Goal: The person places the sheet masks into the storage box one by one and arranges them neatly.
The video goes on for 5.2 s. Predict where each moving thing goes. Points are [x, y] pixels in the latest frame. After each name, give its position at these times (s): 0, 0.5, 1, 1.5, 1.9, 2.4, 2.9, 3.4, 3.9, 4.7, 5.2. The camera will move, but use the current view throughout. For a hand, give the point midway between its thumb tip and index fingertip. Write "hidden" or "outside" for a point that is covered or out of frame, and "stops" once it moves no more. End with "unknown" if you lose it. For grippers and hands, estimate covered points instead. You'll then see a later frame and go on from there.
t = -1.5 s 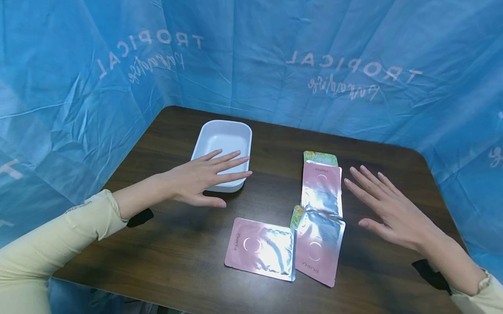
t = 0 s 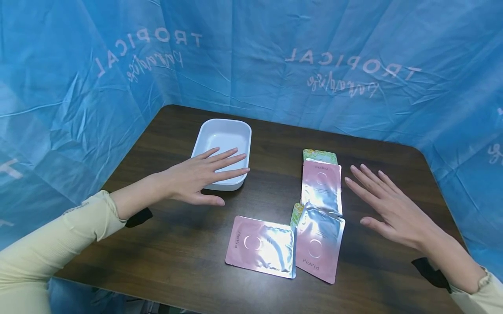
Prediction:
right hand: [354, 201] [352, 201] [351, 201] [350, 200] [349, 196] [355, 185] [364, 179] [376, 176] [365, 186] [339, 200] [347, 195]

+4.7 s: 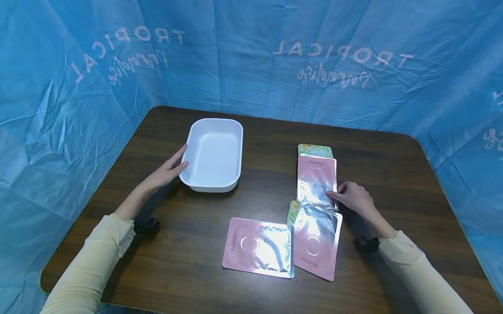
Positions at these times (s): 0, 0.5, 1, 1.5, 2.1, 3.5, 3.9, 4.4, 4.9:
pink and silver sheet mask packet: [317, 181] [321, 181] [329, 176] [300, 138] [212, 160] stops
pink and silver sheet mask packet: hidden hidden [310, 182] [310, 182] [310, 182] [317, 182] [315, 182] [319, 180] [311, 153]
right hand: [335, 195] [342, 190] [352, 180] [320, 148] [272, 148] [340, 179] [337, 187] [340, 181] [332, 155]

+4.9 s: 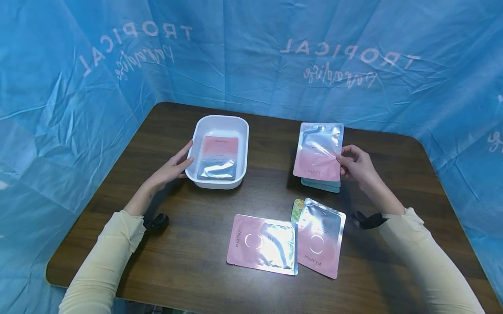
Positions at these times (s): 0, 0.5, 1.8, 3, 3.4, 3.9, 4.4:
pink and silver sheet mask packet: [319, 152] [243, 135] [218, 159] stops
green floral sheet mask packet: [325, 153] [325, 153] [325, 153] [326, 164] [340, 160] [339, 130] [249, 125]
right hand: [338, 155] [264, 137] [323, 155] [339, 171] [356, 160] [354, 133] [269, 126]

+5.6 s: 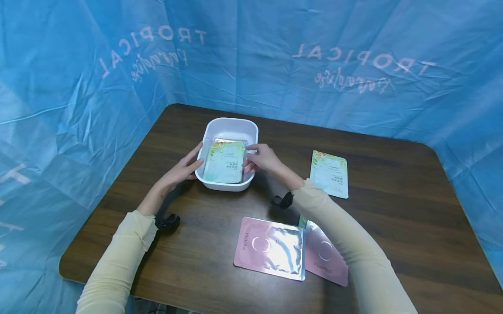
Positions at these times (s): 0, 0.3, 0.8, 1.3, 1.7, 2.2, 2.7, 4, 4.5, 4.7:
pink and silver sheet mask packet: [270, 248] [270, 248] [270, 248] [270, 247] [273, 240] [300, 186] [275, 140] [225, 159] stops
right hand: [247, 152] [271, 149] [292, 200] [288, 234] [292, 223] [322, 183] [294, 147] [244, 158] [301, 152] [330, 165]

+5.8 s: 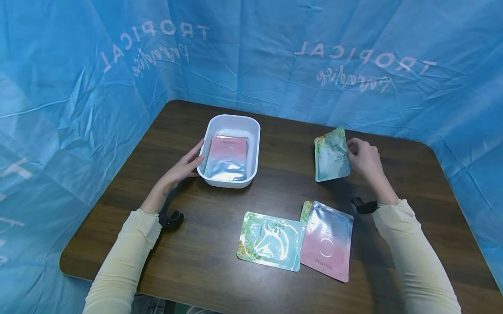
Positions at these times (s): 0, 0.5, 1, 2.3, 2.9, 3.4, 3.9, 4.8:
green floral sheet mask packet: [332, 155] [264, 127] [225, 151] [230, 163] stops
green floral sheet mask packet: [271, 241] [271, 241] [271, 241] [271, 241] [270, 239] [269, 239] [280, 210] [268, 132]
right hand: [348, 148] [284, 122] [246, 145] [255, 156] [278, 216] [280, 224] [294, 197] [284, 130]

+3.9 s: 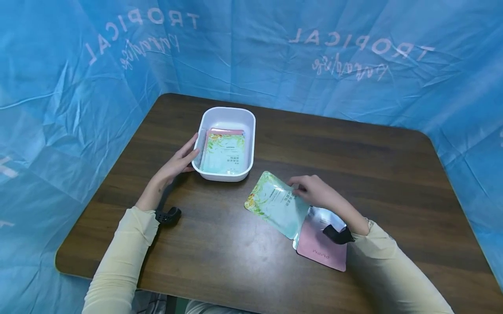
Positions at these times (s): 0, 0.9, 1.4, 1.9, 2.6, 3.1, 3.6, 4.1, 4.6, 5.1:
green floral sheet mask packet: [277, 204] [264, 125] [224, 146] [221, 151] stops
pink and silver sheet mask packet: [323, 238] [323, 238] [323, 238] [323, 238] [323, 238] [320, 231] [319, 226] [300, 198] [285, 196] [291, 170]
right hand: [291, 190] [280, 122] [240, 138] [241, 154] [286, 162] [325, 203] [328, 197] [328, 184] [314, 188] [325, 163]

